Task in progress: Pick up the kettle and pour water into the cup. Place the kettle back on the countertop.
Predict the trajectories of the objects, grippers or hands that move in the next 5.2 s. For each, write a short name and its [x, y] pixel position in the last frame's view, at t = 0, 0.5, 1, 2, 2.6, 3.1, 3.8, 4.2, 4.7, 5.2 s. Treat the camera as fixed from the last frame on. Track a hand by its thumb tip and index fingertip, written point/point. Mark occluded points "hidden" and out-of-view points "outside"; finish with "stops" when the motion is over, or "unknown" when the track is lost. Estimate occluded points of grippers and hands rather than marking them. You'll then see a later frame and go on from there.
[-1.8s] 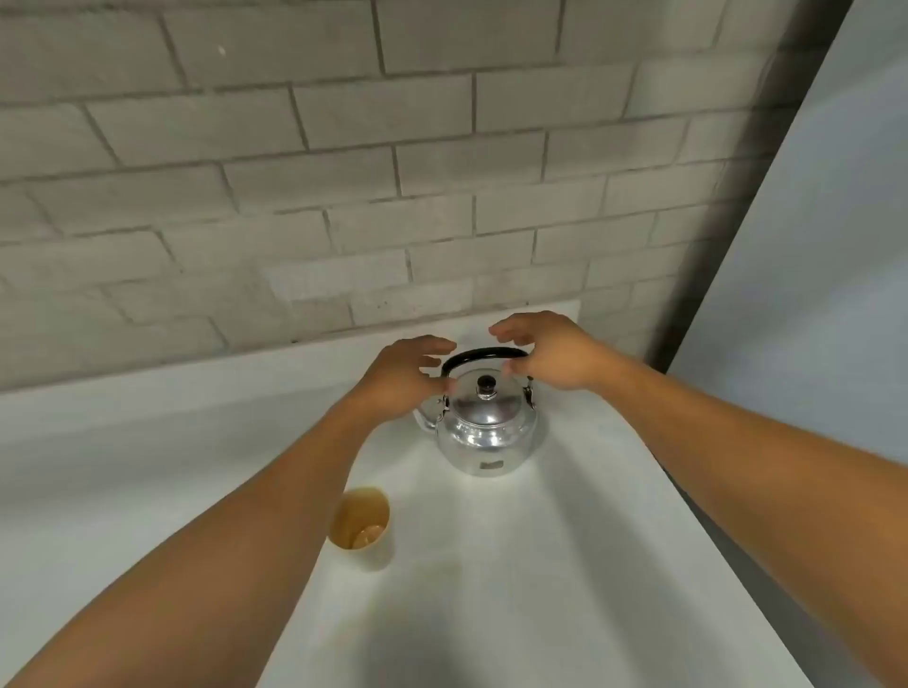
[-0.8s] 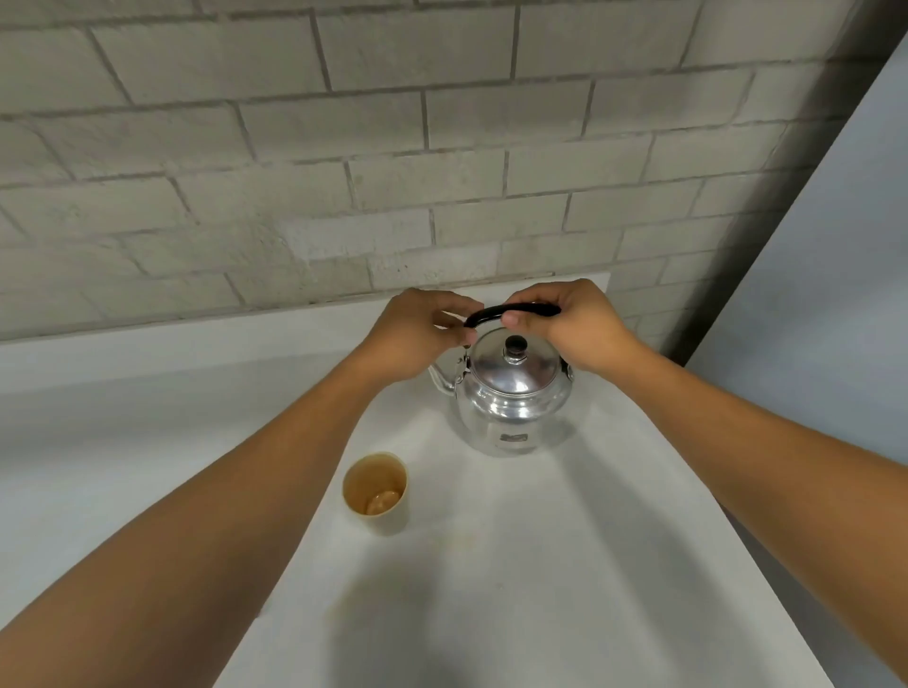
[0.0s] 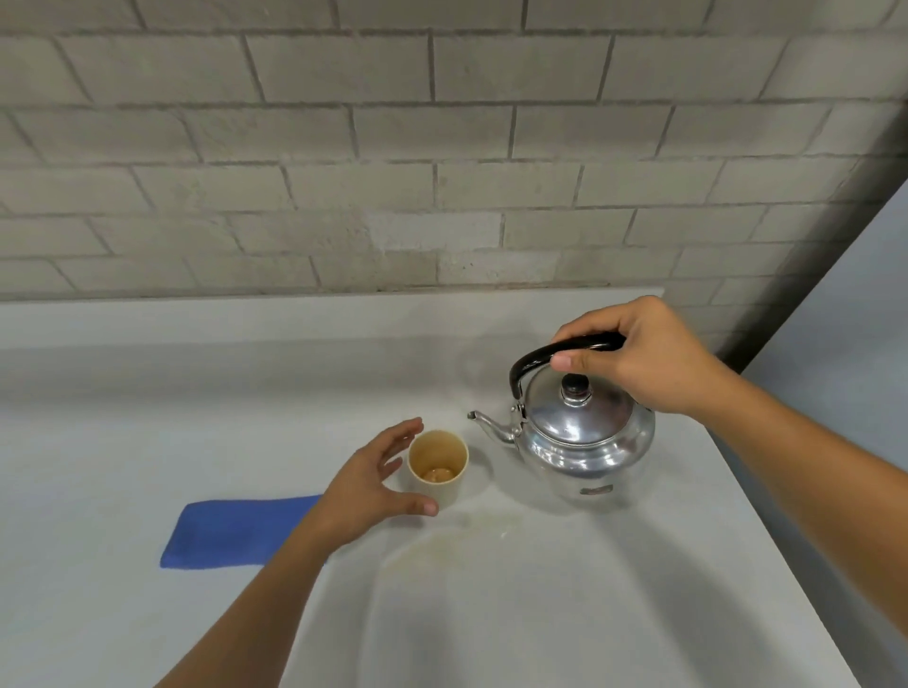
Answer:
silver kettle with black handle: [583, 430] [572, 455] [579, 446] [605, 432] [607, 425] [609, 446] [574, 463] [572, 429] [567, 405] [562, 396]
left hand: [435, 520]/[423, 426] [452, 502]/[434, 441] [452, 501]/[435, 442] [450, 501]/[434, 441] [450, 502]/[434, 441] [449, 503]/[434, 443] [423, 487]/[416, 410] [513, 377]/[515, 332] [544, 356]/[551, 335] [540, 352]/[544, 334]
right hand: [555, 360]/[552, 347] [511, 402]/[504, 381] [501, 399]/[497, 389] [513, 390]/[508, 377] [509, 388]/[505, 373] [529, 392]/[528, 381] [562, 393]/[567, 380] [564, 363]/[576, 352] [570, 341]/[578, 329] [564, 341]/[571, 333]

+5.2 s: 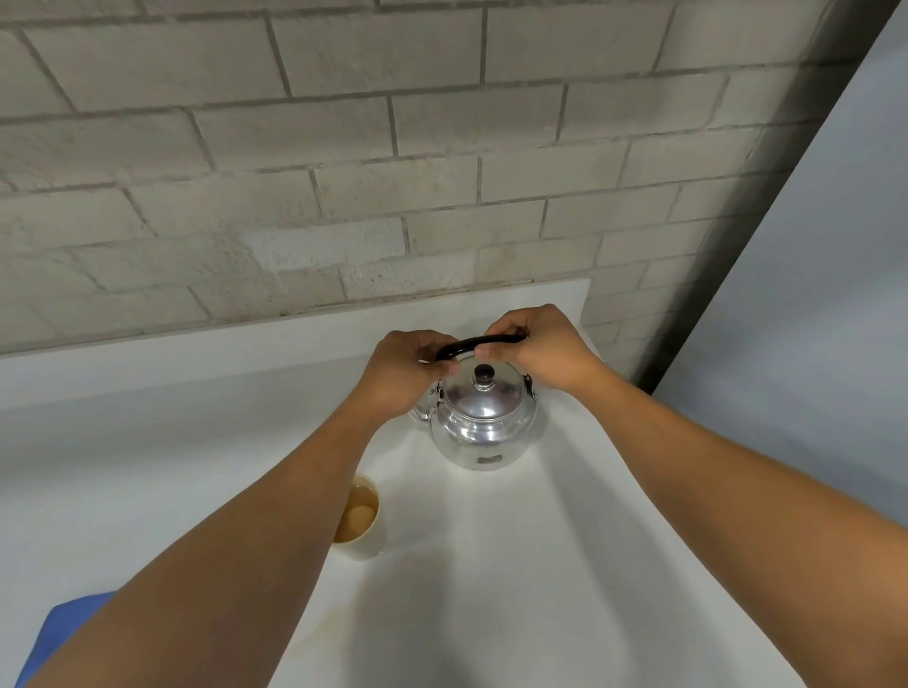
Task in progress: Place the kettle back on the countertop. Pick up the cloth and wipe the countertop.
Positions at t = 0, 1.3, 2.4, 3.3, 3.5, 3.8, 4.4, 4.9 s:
blue cloth: [64, 628] [137, 644] outside [480, 667] [538, 583] [413, 577] [412, 617] [380, 664]
left hand: [456, 370]/[459, 348] [113, 621]/[141, 569] outside outside/[242, 633] outside/[244, 635] outside/[242, 636] outside/[238, 635] outside/[212, 649]
right hand: [477, 357]/[484, 346] [202, 619]/[218, 559] [348, 655]/[333, 634] [449, 677]/[513, 616] [524, 599]/[553, 547] [410, 643]/[410, 556] [396, 656]/[411, 593] outside/[373, 657]

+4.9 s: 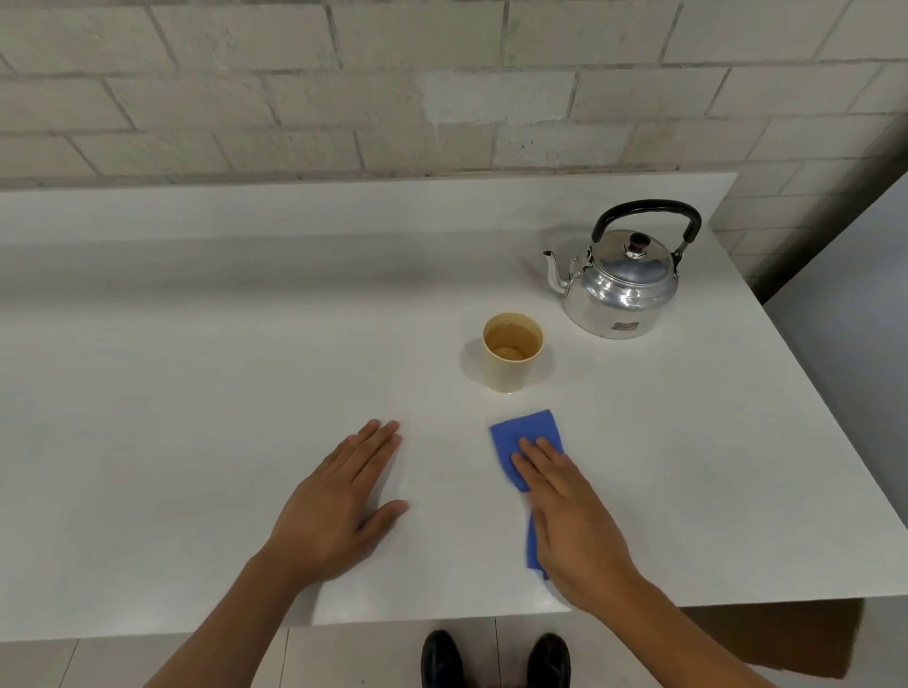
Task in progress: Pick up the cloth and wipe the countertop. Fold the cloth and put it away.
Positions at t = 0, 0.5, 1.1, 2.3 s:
blue cloth: [529, 465] [445, 522] [543, 476] [442, 443]
left hand: [401, 496]/[393, 432] [406, 526]/[380, 430] [436, 451]/[435, 431] [374, 423]/[372, 413]
right hand: [540, 505]/[523, 460] [463, 548]/[429, 512] [586, 462]/[571, 440] [499, 438]/[505, 422]

